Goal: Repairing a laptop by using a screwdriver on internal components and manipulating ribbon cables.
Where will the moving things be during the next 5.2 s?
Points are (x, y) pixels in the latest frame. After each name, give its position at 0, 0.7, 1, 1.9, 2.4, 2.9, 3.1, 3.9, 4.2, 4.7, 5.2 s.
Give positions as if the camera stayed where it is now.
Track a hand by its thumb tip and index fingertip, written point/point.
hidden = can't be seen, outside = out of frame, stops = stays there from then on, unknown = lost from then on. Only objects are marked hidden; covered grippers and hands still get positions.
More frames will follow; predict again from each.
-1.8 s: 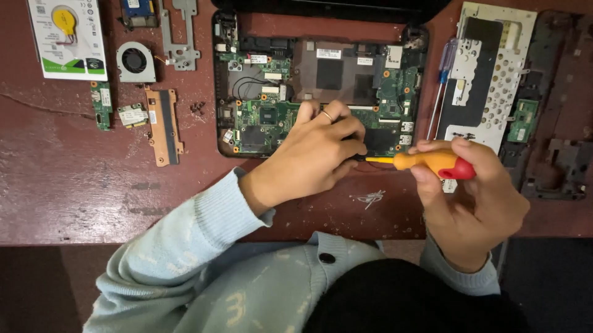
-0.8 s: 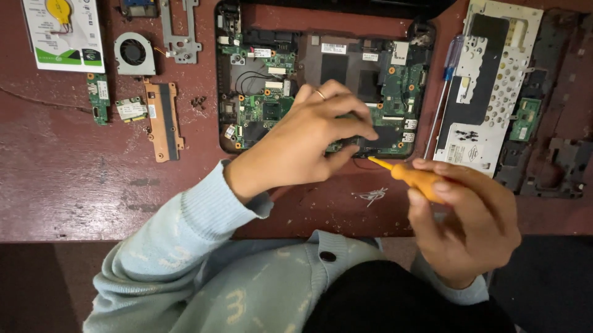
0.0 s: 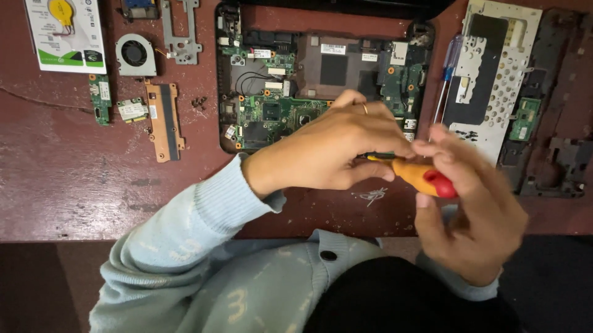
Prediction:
yellow screwdriver with red cap: (413, 173) (444, 171) (446, 170) (486, 180) (424, 160) (418, 151) (429, 150) (338, 186) (293, 172) (269, 195) (261, 176)
small black plastic bracket: (362, 154) (362, 154) (355, 151) hidden hidden (191, 127) (189, 126) (192, 119) stops
left hand: (393, 182)/(410, 166) (356, 164)/(365, 146) (366, 166)/(369, 151) (355, 158)/(352, 150) (201, 141)/(198, 141) (164, 125)/(172, 128) (162, 122)/(168, 123) (234, 162)/(245, 156) (233, 162)/(244, 154) (232, 162)/(242, 156) (257, 183)/(276, 158)
right hand: (423, 187)/(437, 158) (444, 175)/(484, 150) (448, 174)/(492, 148) (525, 184)/(534, 171) (446, 142)/(470, 121) (452, 124)/(441, 142) (470, 120)/(460, 159) (355, 200)/(348, 179) (301, 185)/(320, 172) (264, 218)/(261, 218) (276, 204)/(260, 194)

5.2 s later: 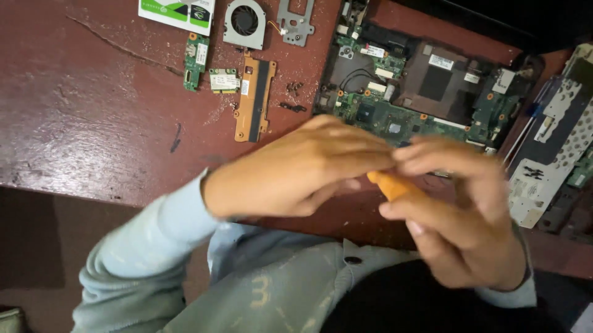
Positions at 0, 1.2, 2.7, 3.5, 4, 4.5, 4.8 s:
yellow screwdriver with red cap: (393, 188) (403, 176) (534, 183) (447, 195) (429, 188) stops
left hand: (360, 188)/(396, 169) (389, 191)/(396, 176) (363, 136)/(347, 160) (355, 116)/(367, 136) (317, 130)/(323, 141) stops
right hand: (410, 220)/(389, 205) (415, 189)/(420, 164) (549, 187)/outside (447, 209)/(501, 199) (431, 200)/(477, 188) (431, 197)/(479, 190) (427, 201)/(473, 194)

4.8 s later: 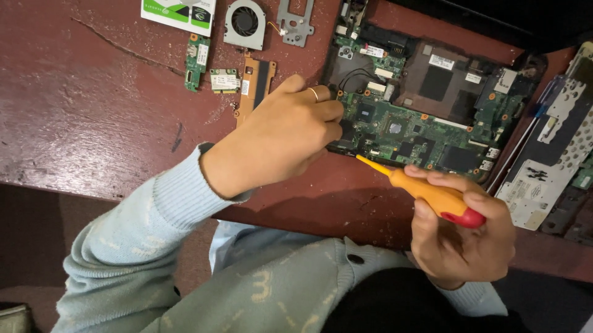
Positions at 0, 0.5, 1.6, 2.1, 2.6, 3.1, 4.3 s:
yellow screwdriver with red cap: (422, 190) (403, 198) (384, 227) (393, 203) (388, 199) (398, 185) (421, 204)
small black plastic bracket: (342, 151) (342, 151) (342, 151) (342, 151) (342, 151) (342, 151) (338, 166)
left hand: (316, 133)/(317, 144) (317, 133)/(320, 142) (342, 184)/(357, 144) (372, 221)/(392, 196) (370, 221)/(386, 195) (304, 156)/(330, 108) (339, 171)/(335, 165)
right hand: (420, 202)/(464, 195) (402, 218)/(416, 191) (396, 269)/(376, 245) (381, 262)/(390, 192) (376, 220)/(392, 181) (373, 191)/(414, 162) (394, 204)/(452, 198)

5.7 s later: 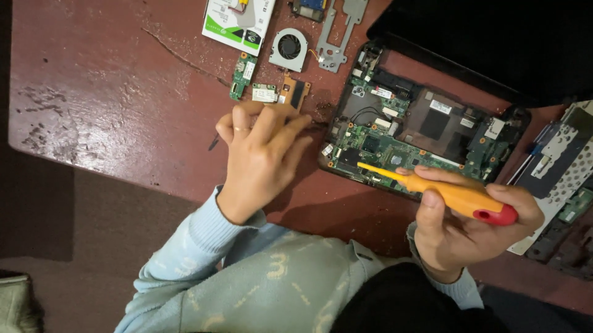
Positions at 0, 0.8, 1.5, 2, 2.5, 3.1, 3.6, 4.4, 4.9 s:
yellow screwdriver with red cap: (440, 191) (460, 187) (557, 180) (536, 166) (525, 162) stops
left hand: (309, 131)/(306, 116) (320, 128)/(323, 128) (298, 108)/(314, 102) (343, 182)/(320, 139) (332, 184)/(300, 177) (346, 181)/(314, 171) (354, 180)/(321, 171) (344, 194)/(317, 173) (242, 107)/(219, 81)
right hand: (434, 189)/(487, 191) (469, 184)/(521, 186) (585, 181)/(579, 182) (525, 174)/(548, 159) (475, 188)/(489, 187) (470, 201)/(475, 208) (472, 200)/(478, 203) (475, 198)/(478, 202) (511, 160)/(497, 189)

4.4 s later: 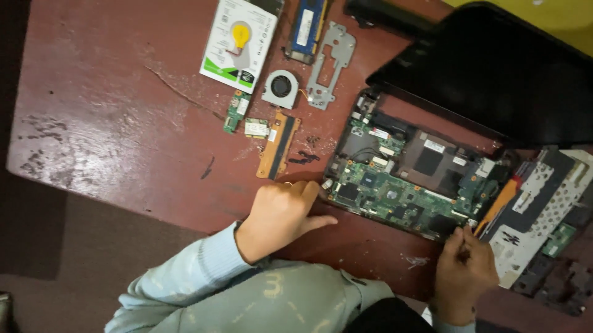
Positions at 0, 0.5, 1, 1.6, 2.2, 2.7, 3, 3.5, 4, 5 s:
narrow green circuit board: (236, 112) (236, 112) (236, 109) (345, 183) (283, 173) (293, 175) (309, 179) (343, 179) stops
short white ribbon cable: (327, 184) (327, 184) (327, 184) (329, 184) (330, 184) (338, 190) (342, 193) (383, 196) (384, 185) hidden
left hand: (333, 223)/(308, 201) (237, 138)/(216, 114) (226, 125)/(212, 123) (342, 201)/(321, 183) (278, 183)/(271, 176) (288, 187)/(280, 176) (300, 191)/(311, 169) (337, 196)/(335, 167) (340, 194)/(324, 169) (329, 199)/(345, 158)
right hand: (462, 230)/(465, 234) (493, 197)/(481, 224) (460, 170)/(465, 175) (364, 181)/(359, 168) (330, 189)/(336, 189) (333, 184)/(336, 200) (348, 195)/(347, 191) (385, 197)/(396, 200) (386, 189)/(390, 178) (381, 169)/(384, 147)

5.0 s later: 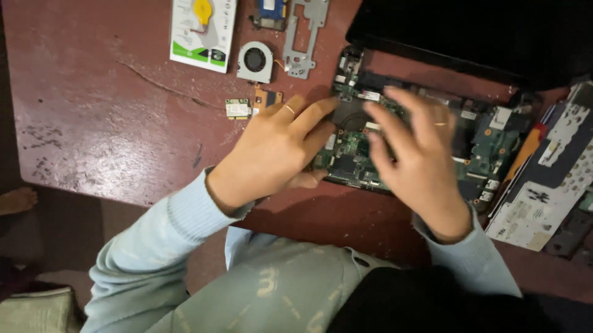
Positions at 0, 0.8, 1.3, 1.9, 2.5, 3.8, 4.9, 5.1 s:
short white ribbon cable: hidden (377, 150) (377, 150) (375, 154) (363, 173) (333, 164) hidden hidden
left hand: (319, 171)/(327, 124) (329, 136)/(330, 127) (316, 131)/(326, 125) (340, 166)/(348, 141) (362, 178)/(360, 175) (329, 163)/(329, 162) (315, 148)/(307, 157) (319, 146)/(311, 161)
right hand: (372, 131)/(370, 106) (387, 139)/(387, 120) (391, 151)/(380, 142) (371, 162)/(380, 150) (373, 172)/(362, 168) (335, 166)/(340, 165) (346, 162)/(338, 161) (349, 166)/(345, 161)

